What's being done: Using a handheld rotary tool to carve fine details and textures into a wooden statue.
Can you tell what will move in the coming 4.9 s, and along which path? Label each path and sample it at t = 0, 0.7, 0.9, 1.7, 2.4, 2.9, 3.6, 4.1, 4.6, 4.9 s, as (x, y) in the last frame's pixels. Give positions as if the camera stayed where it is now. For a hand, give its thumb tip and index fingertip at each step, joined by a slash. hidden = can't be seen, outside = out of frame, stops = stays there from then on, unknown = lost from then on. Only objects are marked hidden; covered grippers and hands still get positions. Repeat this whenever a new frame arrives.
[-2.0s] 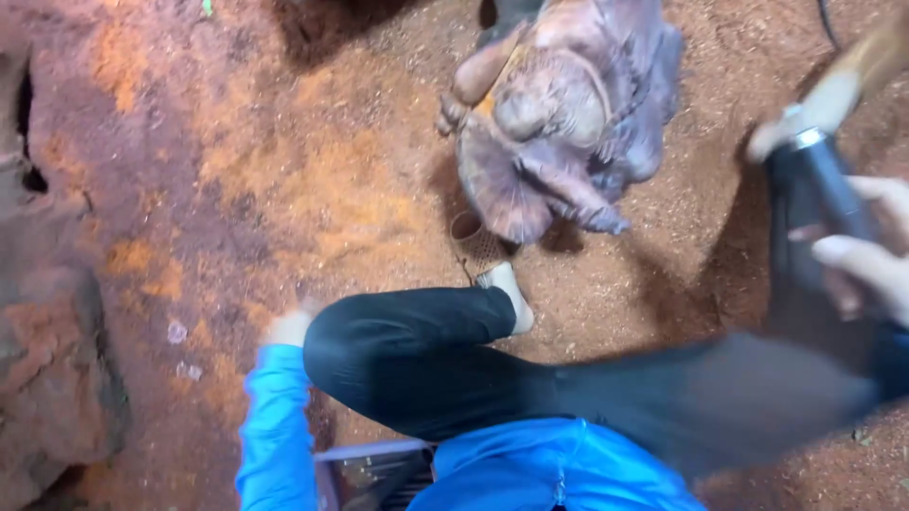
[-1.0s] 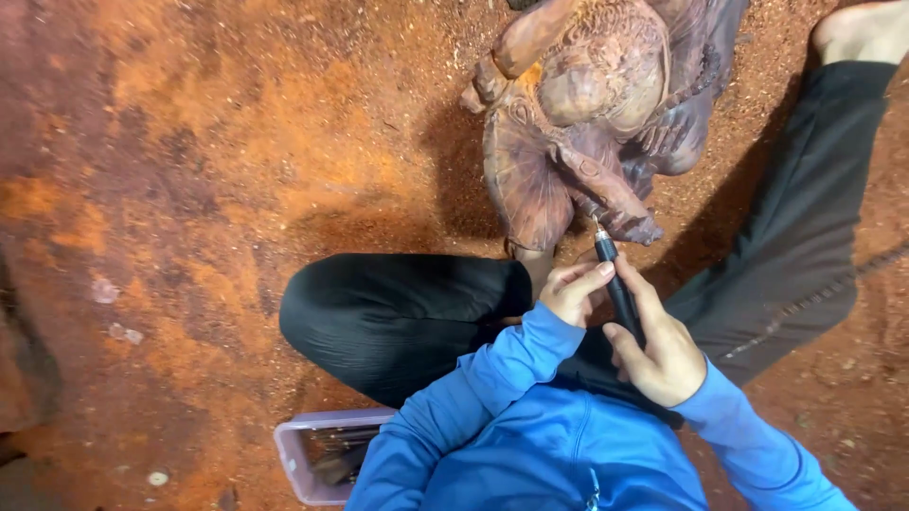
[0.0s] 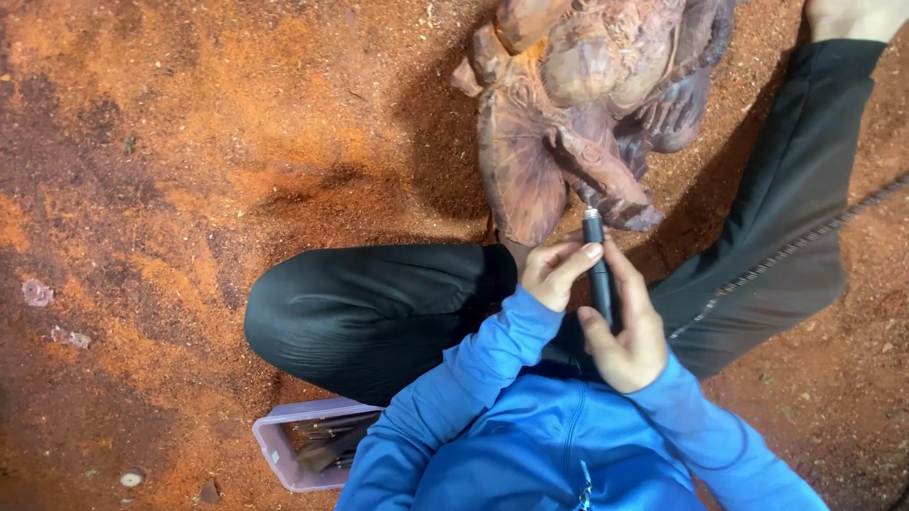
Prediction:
left hand: (610, 244)/(607, 260) (598, 252)/(594, 255) (606, 247)/(595, 271) (605, 246)/(601, 270) (596, 254)/(592, 270) (606, 243)/(596, 270) (604, 236)/(600, 245) stops
right hand: (587, 314)/(607, 245) (582, 309)/(609, 244) (582, 312)/(605, 246) (591, 314)/(610, 246) (587, 314)/(604, 249) (582, 310)/(609, 245) (578, 295)/(608, 228) stops

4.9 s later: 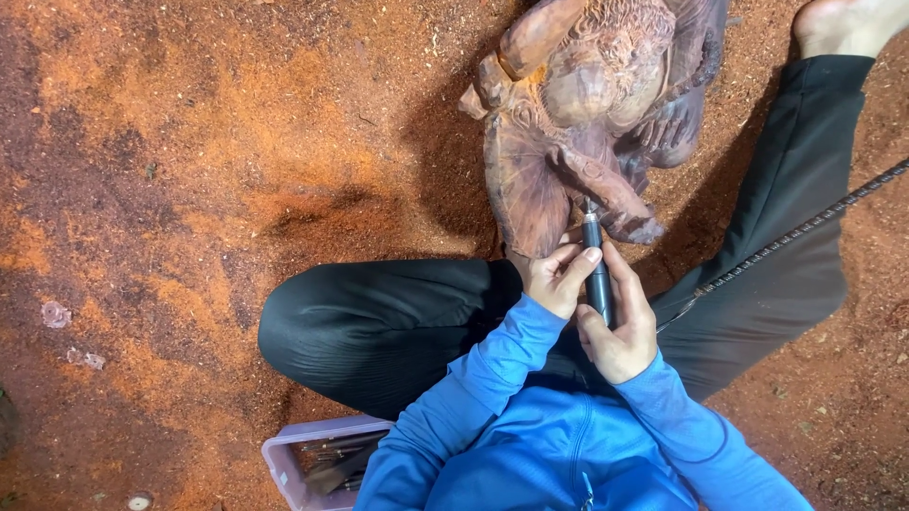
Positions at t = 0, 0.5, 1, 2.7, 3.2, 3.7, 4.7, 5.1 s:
black handheld rotary carving tool: (596, 270) (595, 271) (595, 272) (750, 253) (856, 170) (816, 142) (748, 162) (737, 159)
white cigarette with orange filter: hidden hidden hidden hidden hidden hidden (108, 213) (592, 433)
left hand: (603, 252)/(601, 259) (598, 255)/(598, 261) (595, 255)/(596, 263) (580, 367)/(587, 343) unknown
right hand: (585, 309)/(607, 242) (589, 311)/(604, 245) (592, 313)/(598, 249) (714, 314)/(779, 241) (795, 224)/outside (767, 199)/(859, 116) (721, 218)/(783, 143) (709, 215)/(768, 142)

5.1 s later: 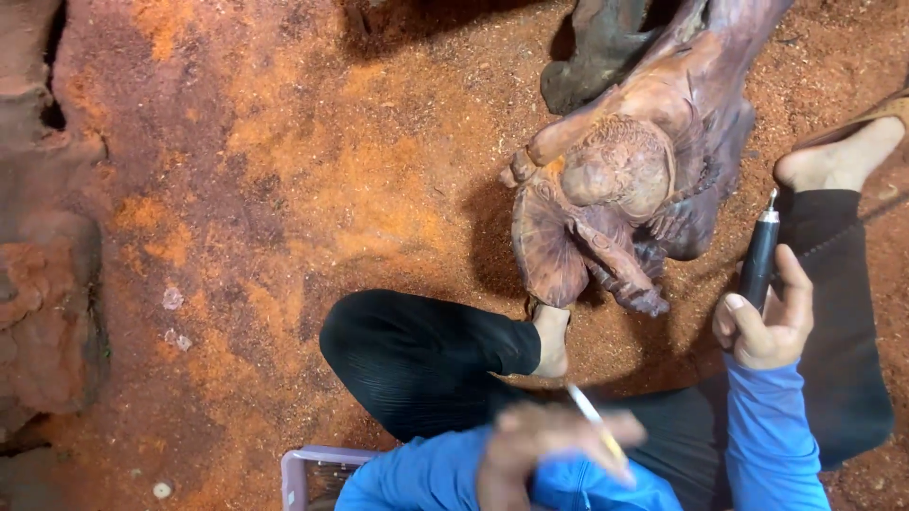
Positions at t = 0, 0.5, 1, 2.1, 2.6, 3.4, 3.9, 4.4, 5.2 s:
black handheld rotary carving tool: (760, 261) (732, 263) (675, 276) (588, 245) (588, 243) (590, 251) (583, 268) (572, 254) (573, 245)
right hand: (736, 306)/(786, 251) (714, 305)/(756, 245) (662, 320)/(690, 255) (584, 280)/(587, 226) (585, 279)/(584, 228) (586, 287)/(585, 238) (574, 305)/(592, 245) (569, 287)/(575, 231) (570, 284)/(578, 223)

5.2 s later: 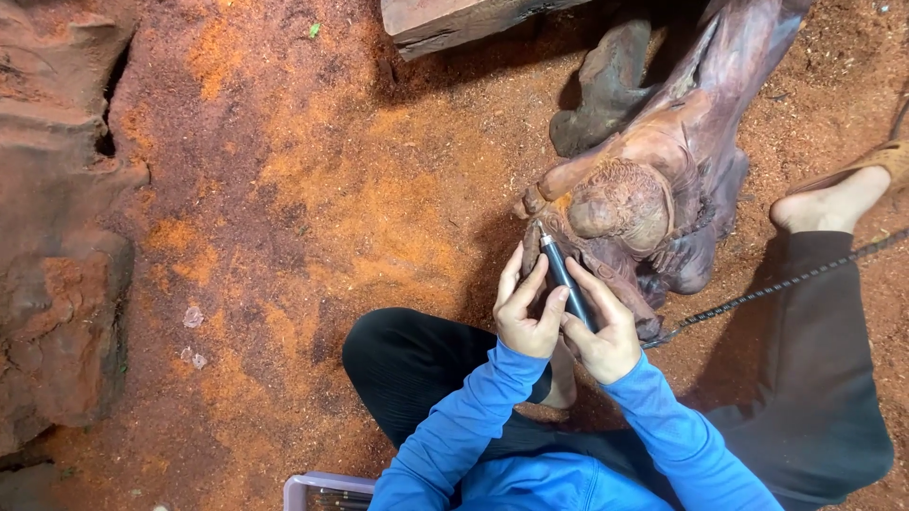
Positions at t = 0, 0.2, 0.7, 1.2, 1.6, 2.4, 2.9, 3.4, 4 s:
black handheld rotary carving tool: (565, 281) (566, 282) (567, 281) (567, 281) (569, 281) (570, 282) (571, 284) (575, 287) (599, 287)
left hand: (568, 288)/(546, 256) (568, 288)/(546, 257) (569, 287)/(547, 257) (571, 287)/(549, 257) (574, 288)/(551, 257) (575, 290)/(550, 259) (576, 292)/(552, 260) (579, 294)/(557, 264) (572, 305)/(552, 277)
right hand: (564, 319)/(569, 261) (563, 318)/(568, 263) (564, 316)/(567, 260) (566, 316)/(570, 262) (568, 316)/(572, 263) (568, 317)/(572, 264) (570, 319)/(574, 267) (573, 323)/(577, 269) (590, 323)/(606, 266)

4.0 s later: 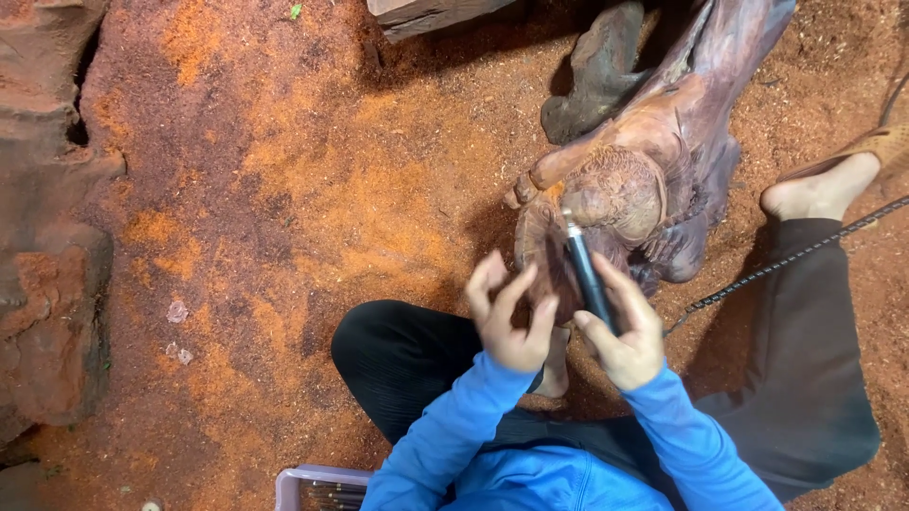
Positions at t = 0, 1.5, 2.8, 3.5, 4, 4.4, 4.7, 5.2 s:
black handheld rotary carving tool: (588, 278) (580, 261) (427, 288) (333, 347) (339, 339) (343, 332) (345, 328) (566, 360)
white cigarette with orange filter: hidden hidden hidden (782, 267) outside outside outside hidden
left hand: (561, 298)/(541, 269) (542, 234)/(576, 230) (387, 262)/(417, 253) (281, 319)/(312, 306) unknown
right hand: (579, 315)/(595, 257) (585, 294)/(562, 244) (728, 430)/(715, 398) (769, 288)/(775, 279) outside outside (802, 139)/(822, 131) (644, 424)/(670, 376)

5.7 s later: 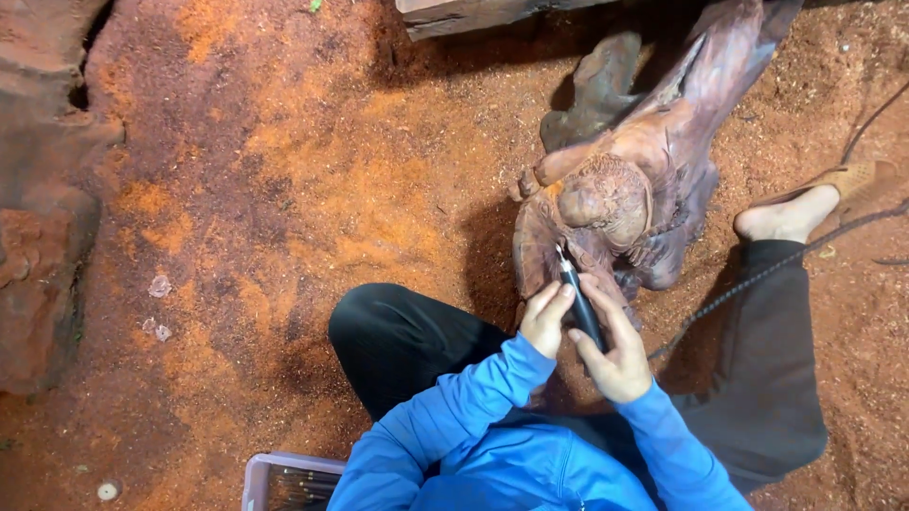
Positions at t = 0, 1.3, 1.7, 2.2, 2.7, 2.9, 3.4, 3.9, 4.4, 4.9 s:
black handheld rotary carving tool: (581, 307) (556, 262) stops
left hand: (585, 279)/(582, 272) (556, 275)/(544, 234) stops
right hand: (574, 334)/(583, 285) (557, 291)/(562, 240) (559, 287)/(562, 234) (558, 285)/(560, 231) (555, 288)/(558, 236) (554, 288)/(558, 237) (553, 292)/(559, 240) (554, 293)/(560, 244) (553, 289)/(556, 236) (553, 289)/(560, 236)

